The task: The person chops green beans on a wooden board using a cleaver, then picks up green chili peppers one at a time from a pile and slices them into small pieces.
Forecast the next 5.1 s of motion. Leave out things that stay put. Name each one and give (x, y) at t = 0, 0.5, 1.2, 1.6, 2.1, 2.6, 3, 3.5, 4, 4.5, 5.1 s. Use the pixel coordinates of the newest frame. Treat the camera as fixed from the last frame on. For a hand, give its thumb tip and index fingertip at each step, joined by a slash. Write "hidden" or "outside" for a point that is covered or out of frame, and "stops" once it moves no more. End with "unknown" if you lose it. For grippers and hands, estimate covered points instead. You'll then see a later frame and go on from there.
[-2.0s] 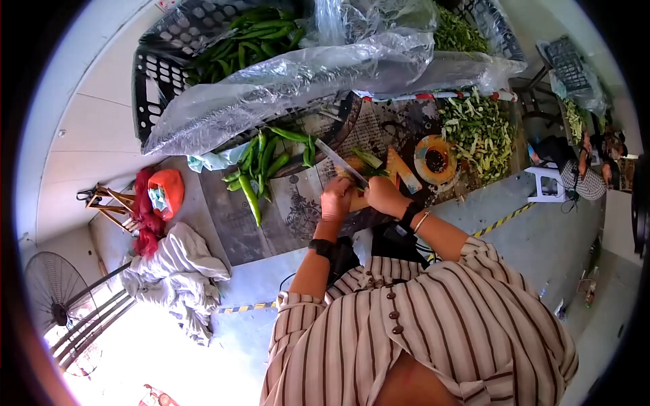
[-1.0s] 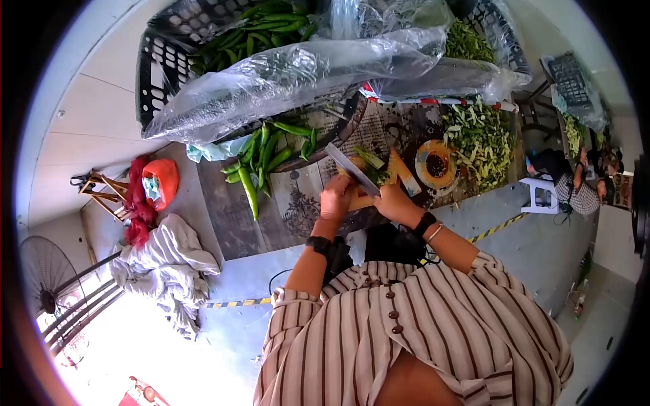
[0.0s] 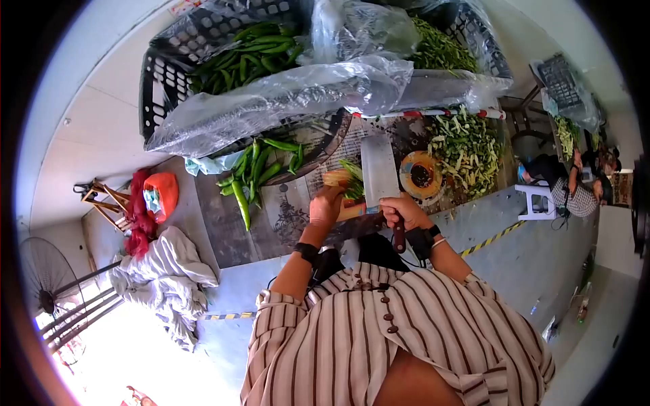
steel cleaver with dark wooden handle: (381, 178) (405, 183) (368, 212) (371, 196) (348, 205) (343, 202) (342, 188) (338, 198) (343, 181) (342, 200) (342, 183)
split green chili pepper piece: (351, 168) (359, 173) (337, 184) (345, 200) (343, 206) stops
left hand: (341, 194)/(342, 189) (352, 176)/(361, 163) (328, 187)/(329, 177) (339, 201)/(343, 194) (341, 208)/(345, 204) stops
right hand: (382, 199)/(386, 204) (402, 205)/(409, 211) (385, 238)/(392, 242) (386, 222)/(391, 230) (373, 223)/(377, 225) (372, 219)/(373, 220) (365, 211)/(367, 212) (365, 219)/(367, 221) (363, 210)/(364, 210) (370, 226)/(372, 228) (358, 210)/(361, 211)

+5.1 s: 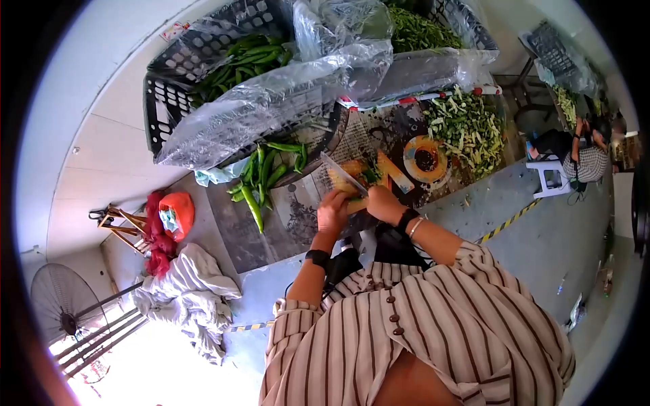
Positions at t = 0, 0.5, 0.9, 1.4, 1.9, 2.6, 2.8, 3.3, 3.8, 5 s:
steel cleaver with dark wooden handle: (347, 177) (349, 193) (346, 193) (346, 189) (328, 181) (337, 189) (321, 178) (340, 194) (327, 177) (331, 193)
split green chili pepper piece: (351, 198) (346, 197) (344, 198) (344, 198) (341, 199) (341, 198) (338, 197) (340, 200) stops
left hand: (347, 199)/(349, 196) (344, 199)/(345, 196) (334, 199)/(335, 197) (334, 199)/(334, 198) (333, 200)/(332, 200) (333, 200)/(332, 200) (332, 199)/(330, 199) (333, 200)/(331, 199) (328, 201)/(328, 196) (333, 205)/(334, 203)
right hand: (367, 200)/(370, 202) (375, 214)/(379, 216) (370, 212)/(373, 215) (369, 212)/(375, 213) (352, 202)/(356, 204) (363, 212)/(368, 214) (346, 198)/(351, 199) (364, 216)/(370, 218) (349, 199)/(358, 199) (356, 214)/(364, 214)

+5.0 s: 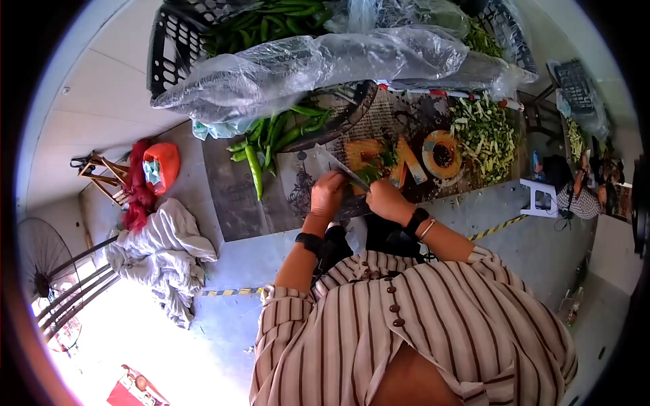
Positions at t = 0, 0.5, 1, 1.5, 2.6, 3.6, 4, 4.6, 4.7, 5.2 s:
steel cleaver with dark wooden handle: (345, 170) (344, 170) (354, 155) (445, 158) (411, 170) (431, 173) stops
long light-green chili pepper: (255, 172) (255, 172) (255, 172) (255, 172) (255, 172) (255, 172) (251, 167) (243, 164) (241, 167) (296, 158)
small heap of sliced green pepper: (381, 163) (381, 163) (381, 163) (391, 157) stops
left hand: (344, 183)/(345, 180) (344, 182)/(345, 180) (347, 184)/(347, 177) (387, 169)/(388, 145) (334, 168)/(330, 144) (283, 183)/(264, 162) (265, 183)/(241, 166) (252, 177)/(242, 170) (249, 179)/(239, 173) (296, 168)/(289, 167)
right hand: (368, 197)/(375, 198) (366, 198)/(372, 201) (369, 185)/(373, 188) (444, 187)/(443, 198) (424, 196)/(425, 200) (432, 200)/(438, 210) (427, 199)/(432, 205) stops

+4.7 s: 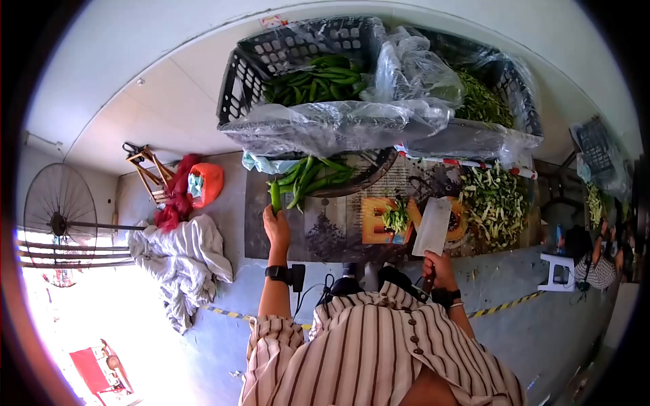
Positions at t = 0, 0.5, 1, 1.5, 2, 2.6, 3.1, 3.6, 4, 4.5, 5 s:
steel cleaver with dark wooden handle: (432, 231) (434, 233) (399, 240) (407, 216) (394, 220) (384, 218) (378, 212) (384, 200) (441, 211) (455, 235) (440, 226)
long light-green chili pepper: (275, 199) (321, 201) (350, 221) (368, 230) (372, 230) (372, 229) (372, 228) (358, 221) (357, 220) (357, 220) (362, 217)
left hand: (279, 211)/(273, 203) (318, 209)/(313, 207) (339, 230)/(341, 221) (359, 235)/(362, 226) (372, 236)/(373, 226) (372, 235)/(373, 227) (372, 235)/(374, 227) (363, 227)/(367, 215) (387, 229)/(391, 215) (443, 206)/(452, 186) (355, 223)/(359, 212)
right hand: (427, 251)/(428, 255) (426, 253)/(427, 258) (410, 262)/(414, 265) (414, 240)/(420, 244) (399, 244)/(405, 246) (389, 244)/(393, 241) (385, 241)/(390, 236) (390, 225)/(393, 226) (434, 234)/(432, 239) (448, 253)/(446, 260) (437, 248)/(435, 255)

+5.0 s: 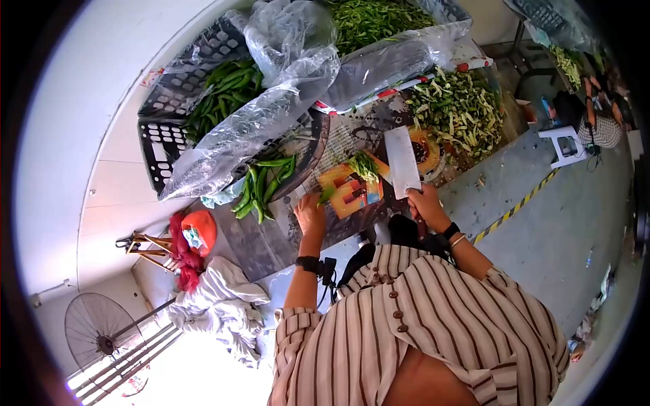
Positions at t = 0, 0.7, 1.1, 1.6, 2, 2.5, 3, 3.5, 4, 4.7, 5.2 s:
steel cleaver with dark wooden handle: (403, 166) (363, 200) (361, 207) (359, 210) (360, 210) (360, 211) (358, 212) (357, 211) (353, 213) (346, 218) (340, 222)
long light-green chili pepper: (322, 198) (326, 213) (331, 215) (334, 214) (335, 212) (335, 212) (334, 210) (335, 210) (327, 212) stops
left hand: (322, 205)/(319, 193) (324, 218)/(322, 207) (329, 220)/(327, 209) (329, 221)/(329, 212) (329, 220)/(328, 212) (329, 220)/(327, 212) (329, 220)/(328, 213) (330, 220)/(328, 213) (313, 230)/(310, 219) (313, 231)/(311, 225) (312, 234)/(310, 226)
right hand: (410, 190)/(412, 198) (377, 215)/(384, 225) (374, 221)/(378, 229) (371, 223)/(372, 229) (372, 224)/(372, 230) (370, 225)/(379, 234) (369, 225)/(376, 234) (369, 225)/(374, 233) (366, 228)/(370, 234) (359, 232)/(363, 238) (354, 233)/(360, 241)

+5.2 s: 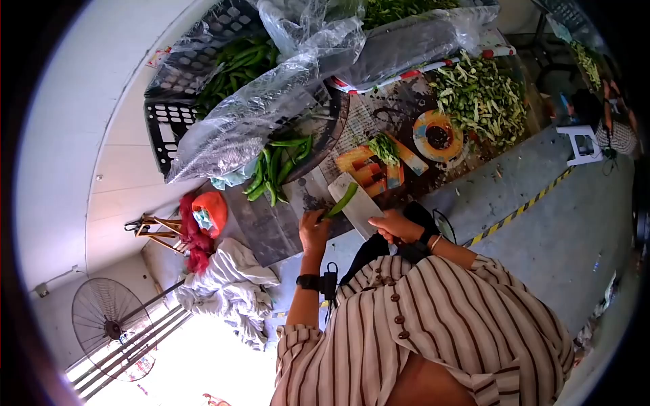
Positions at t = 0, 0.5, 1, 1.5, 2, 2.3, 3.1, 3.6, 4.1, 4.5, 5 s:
steel cleaver with dark wooden handle: (357, 207) (355, 207) (354, 204) (389, 149) (336, 179) (344, 176) (413, 145) (387, 177) (386, 179) (387, 167) (479, 146)
long light-green chili pepper: (343, 200) (338, 204) (344, 200) (339, 216) (339, 216) (339, 216) (358, 194) (353, 195) (346, 202) (368, 203) (472, 167)
left hand: (327, 219)/(325, 211) (324, 222)/(322, 217) (329, 218)/(327, 215) (327, 213)/(320, 201) (379, 188)/(380, 177) (378, 220)/(381, 214) (352, 194)/(347, 185) (349, 199)/(341, 190) (345, 206)/(337, 202) (356, 207)/(352, 200) (420, 174)/(418, 166)
right hand: (371, 220)/(377, 228) (369, 221)/(377, 230) (368, 218)/(375, 226) (399, 166)/(406, 180) (359, 196)/(362, 212) (363, 192)/(371, 203) (420, 163)/(422, 176) (399, 200)/(407, 210) (396, 202)/(402, 209) (396, 196)/(398, 201) (471, 168)/(469, 176)

